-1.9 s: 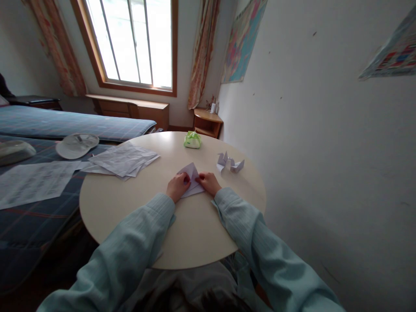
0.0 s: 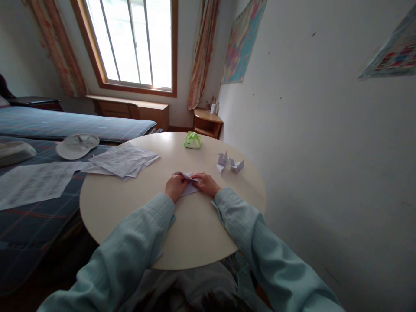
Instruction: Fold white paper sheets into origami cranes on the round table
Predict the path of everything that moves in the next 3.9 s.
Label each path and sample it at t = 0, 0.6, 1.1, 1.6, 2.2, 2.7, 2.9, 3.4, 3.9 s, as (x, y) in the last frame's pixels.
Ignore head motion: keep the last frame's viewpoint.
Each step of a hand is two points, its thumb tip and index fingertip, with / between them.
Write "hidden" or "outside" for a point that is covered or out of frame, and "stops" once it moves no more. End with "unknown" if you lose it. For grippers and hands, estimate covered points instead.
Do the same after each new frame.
left hand: (187, 180)/(186, 181) (186, 180)/(189, 182) (186, 180)/(189, 180) (186, 181)/(190, 183) (186, 180)/(190, 183) (186, 180)/(189, 174) (185, 180)/(189, 174) (186, 180)/(190, 180) (187, 181)/(191, 181)
right hand: (193, 183)/(189, 178) (194, 182)/(189, 179) (194, 183)/(188, 179) (196, 178)/(193, 175) (197, 177)/(194, 174) (198, 177)/(195, 173) (198, 177)/(194, 173) (198, 177)/(196, 172) (200, 177)/(200, 172)

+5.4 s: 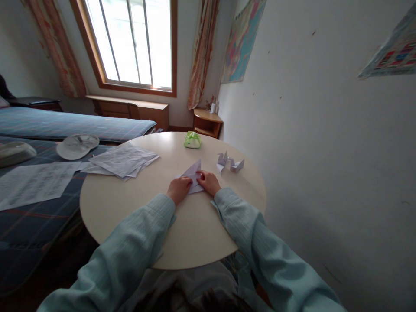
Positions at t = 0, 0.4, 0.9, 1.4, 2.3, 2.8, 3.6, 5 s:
partly folded white origami paper: (194, 177) (194, 176) (195, 179) (200, 184) (200, 182) (195, 177) stops
left hand: (190, 183)/(193, 184) (190, 183)/(193, 183) (193, 187)/(197, 187) (195, 191)/(200, 193) (196, 190)/(201, 191) (187, 181)/(195, 172) (183, 172)/(187, 172) (191, 180)/(186, 165)
right hand: (198, 179)/(196, 173) (197, 179)/(202, 166) (199, 174)/(200, 176) (205, 167)/(204, 168) (205, 167)/(206, 165) (200, 177)/(202, 180) (199, 178)/(200, 177) (194, 183)/(196, 169)

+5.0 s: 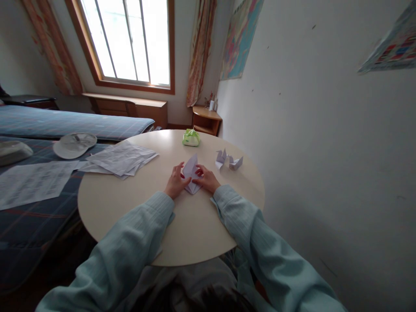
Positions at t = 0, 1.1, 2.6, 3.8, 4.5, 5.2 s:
left hand: (189, 178)/(184, 162) (184, 176)/(183, 167) (178, 175)/(178, 175) (192, 177)/(194, 175) (187, 180)/(192, 174) (188, 179)/(192, 175)
right hand: (193, 181)/(195, 166) (193, 181)/(192, 176) (190, 188)/(186, 183) (195, 173)/(195, 175) (199, 173)/(200, 176) (201, 172)/(201, 175)

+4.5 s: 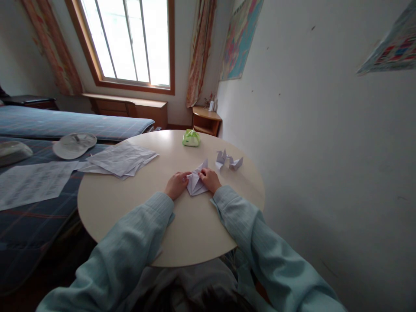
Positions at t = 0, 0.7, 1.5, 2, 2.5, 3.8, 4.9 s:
partly folded white origami paper: (198, 180) (197, 181) (196, 182) (196, 182) (198, 182) (192, 193) (199, 202)
left hand: (187, 180)/(192, 174) (188, 179)/(192, 175) (192, 176)/(190, 180) (192, 179)/(191, 183) (195, 184)/(192, 185) (188, 168)/(189, 172) (186, 183)/(189, 182)
right hand: (199, 173)/(200, 176) (201, 173)/(201, 175) (199, 172)/(199, 175) (197, 173)/(197, 175) (197, 174)/(198, 176) (189, 186)/(194, 187) (192, 193)/(195, 193)

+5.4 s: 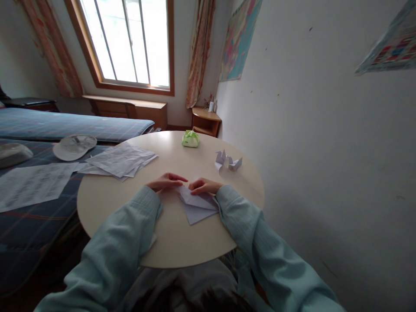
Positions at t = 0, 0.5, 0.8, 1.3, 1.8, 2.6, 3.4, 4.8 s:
partly folded white origami paper: (198, 204) (198, 204) (198, 204) (198, 204) (197, 204) (197, 204) (197, 203) (193, 187)
right hand: (191, 194)/(194, 195) (191, 195)/(192, 196) (191, 195)/(192, 196) (191, 195)/(192, 196) (191, 197)/(191, 196) (190, 196)/(191, 196) (190, 196)/(191, 196) (191, 178)/(192, 181)

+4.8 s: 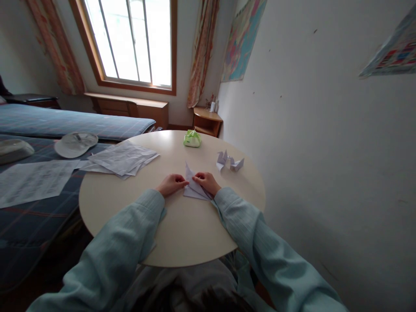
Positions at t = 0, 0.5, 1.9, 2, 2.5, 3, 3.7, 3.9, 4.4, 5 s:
partly folded white origami paper: (194, 186) (195, 187) (197, 187) (197, 187) (196, 189) (193, 191) (193, 192) (193, 192) (191, 194) (190, 195)
left hand: (190, 183)/(185, 186) (190, 184)/(189, 177) (191, 186)/(195, 184) (192, 186)/(196, 184) (192, 184)/(195, 180) (189, 181)/(191, 183) (184, 181)/(189, 177) (183, 182)/(189, 176) (180, 180)/(184, 175) (180, 179)/(184, 173)
right hand: (193, 178)/(193, 181) (195, 180)/(196, 182) (197, 181)/(198, 180) (197, 181)/(198, 180) (195, 183)/(195, 183) (192, 186)/(191, 180) (192, 186)/(189, 183) stops

